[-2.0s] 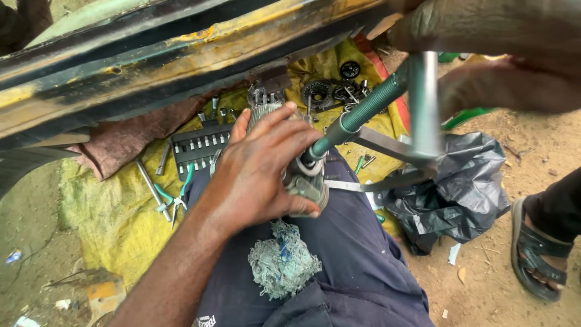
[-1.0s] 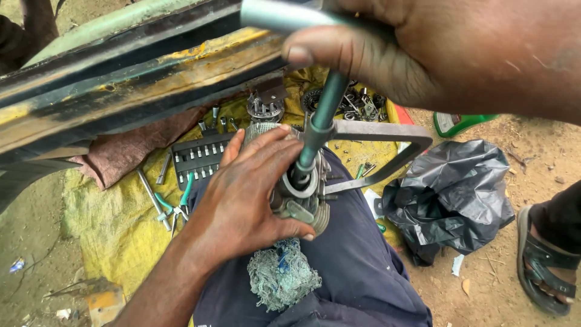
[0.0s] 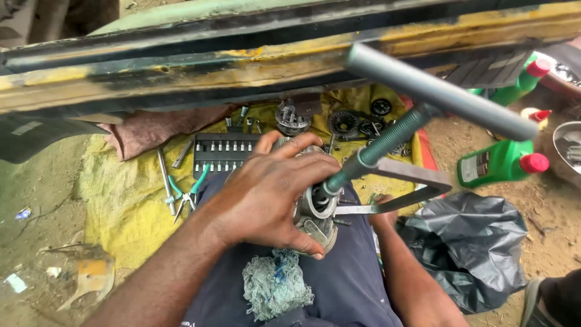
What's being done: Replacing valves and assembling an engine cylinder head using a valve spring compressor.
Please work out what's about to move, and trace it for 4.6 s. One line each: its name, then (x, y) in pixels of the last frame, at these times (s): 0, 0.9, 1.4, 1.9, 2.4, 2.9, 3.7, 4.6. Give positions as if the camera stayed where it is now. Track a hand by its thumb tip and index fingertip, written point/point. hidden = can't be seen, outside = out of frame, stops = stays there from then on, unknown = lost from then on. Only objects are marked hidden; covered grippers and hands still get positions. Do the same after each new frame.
small green screwdriver: (386, 213) (386, 249) (351, 235) (366, 233) (355, 225) (363, 229) (366, 230) (372, 215)
right hand: (370, 202)/(379, 198) (366, 243)/(388, 235) (325, 230)/(337, 222) (344, 230)/(359, 224) (335, 227)/(347, 217) (340, 229)/(355, 222) (343, 228)/(356, 219) (357, 220)/(372, 204)

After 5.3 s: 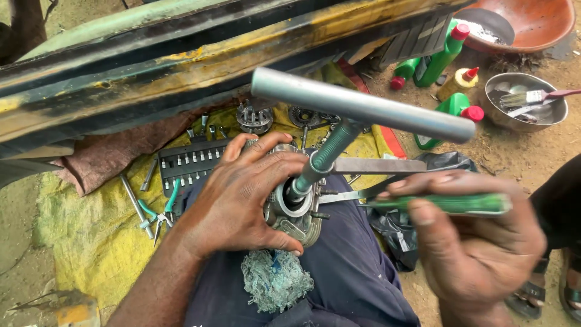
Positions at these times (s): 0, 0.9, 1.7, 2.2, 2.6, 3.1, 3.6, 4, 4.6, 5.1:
finned metal cylinder head: (289, 207) (279, 208) (248, 199) (279, 142) (275, 97) (277, 110) (199, 168) (165, 208) (153, 210) (230, 197)
T-handle valve spring compressor: (336, 163) (333, 153) (323, 128) (439, 90) (426, 99) (395, 123) (370, 156) (315, 181) (289, 187) (308, 140)
small green screwdriver: (440, 204) (375, 214) hidden hidden hidden hidden hidden hidden hidden hidden
left hand: (299, 262)/(307, 170) (295, 261)/(293, 168) (262, 247)/(179, 198) (292, 207)/(247, 157) (382, 129)/(381, 119) (276, 131)/(229, 55) (169, 188)/(14, 132) (126, 232)/(44, 189) (122, 239)/(58, 196) (222, 240)/(163, 186)
right hand: (429, 204)/(438, 193) (377, 224)/(373, 212) (281, 148)/(272, 154) (377, 101)/(357, 119) (373, 112)/(347, 103) (412, 132)/(348, 105) (386, 172)/(351, 181) (307, 214)/(327, 245) (275, 229)/(319, 247) (315, 181)/(368, 169)

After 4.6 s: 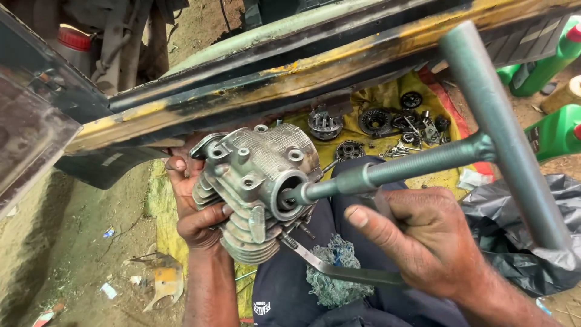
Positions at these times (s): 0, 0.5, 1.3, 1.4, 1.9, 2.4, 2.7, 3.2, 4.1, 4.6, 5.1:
finned metal cylinder head: (254, 189) (313, 186) (349, 196) (342, 194) (350, 195) (339, 190) (333, 192) (331, 195) (333, 192) stops
T-handle valve spring compressor: (372, 182) (395, 139) (406, 128) (389, 123) (399, 151) (395, 144) (390, 133) (384, 135) (390, 129) stops
small green screwdriver: hidden hidden hidden hidden hidden (426, 224) (431, 243) (458, 212) (392, 246) (405, 234) (417, 256)
left hand: (226, 210)/(186, 170) (299, 225)/(254, 172) (362, 231)/(369, 148) (361, 229)/(361, 148) (370, 239)/(366, 162) (357, 243)/(356, 158) (354, 238)/(355, 150) (350, 240)/(354, 152) (353, 234)/(356, 144) stops
right hand: (358, 218)/(397, 241) (399, 178)/(457, 172) (497, 107)/(494, 132) (486, 139)/(483, 156) (409, 219)/(410, 212) (425, 218)/(425, 217) (435, 239)/(421, 221) (461, 224)/(463, 215) (418, 241)/(406, 237) (437, 235)/(422, 233) (448, 249)/(446, 251)

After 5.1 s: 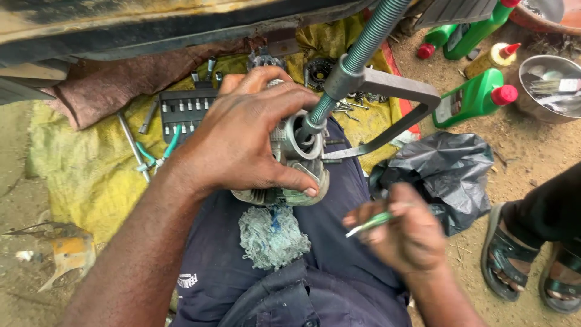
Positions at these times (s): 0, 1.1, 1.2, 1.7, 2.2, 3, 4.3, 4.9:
T-handle valve spring compressor: (359, 80) (352, 89) (350, 89) (348, 94) (348, 91) (352, 89) stops
small green screwdriver: (372, 223) (421, 164) (393, 161) (344, 157) (334, 163) (339, 164) (339, 176) (350, 170)
left hand: (311, 206)/(318, 101) (303, 216)/(313, 109) (301, 216)/(312, 109) (301, 216)/(310, 108) (301, 216)/(309, 108) (304, 212)/(311, 106) (310, 209)/(316, 107) (310, 210)/(317, 109)
right hand: (404, 214)/(401, 217) (411, 169)/(438, 158) (381, 168)/(406, 149) (335, 161)/(346, 142) (317, 168)/(328, 152) (325, 164)/(340, 153) (319, 170)/(352, 176) (334, 165)/(360, 165)

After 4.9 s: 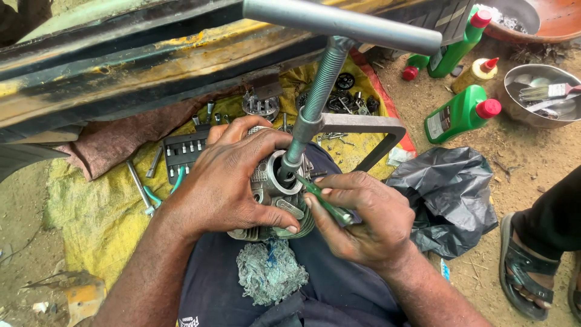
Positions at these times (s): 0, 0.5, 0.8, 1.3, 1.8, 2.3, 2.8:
finned metal cylinder head: (277, 191) (279, 191) (281, 193) (275, 191) (268, 197) (266, 193) (261, 199)
T-handle valve spring compressor: (322, 123) (324, 126) (323, 126) (299, 140) (287, 146) (310, 135) (312, 137)
small green screwdriver: (324, 200) (334, 189) (355, 189) (467, 211) hidden hidden hidden
left hand: (293, 240)/(293, 144) (295, 242)/(293, 144) (294, 248)/(297, 141) (286, 234)/(284, 156) (277, 239)/(278, 163) (282, 237)/(284, 152) (280, 242)/(280, 151)
right hand: (310, 196)/(332, 195) (319, 191)/(331, 178) (340, 196)/(361, 173) (484, 196)/(482, 165) (384, 243)/(385, 242) (385, 240)/(385, 239) (383, 249)/(384, 244)

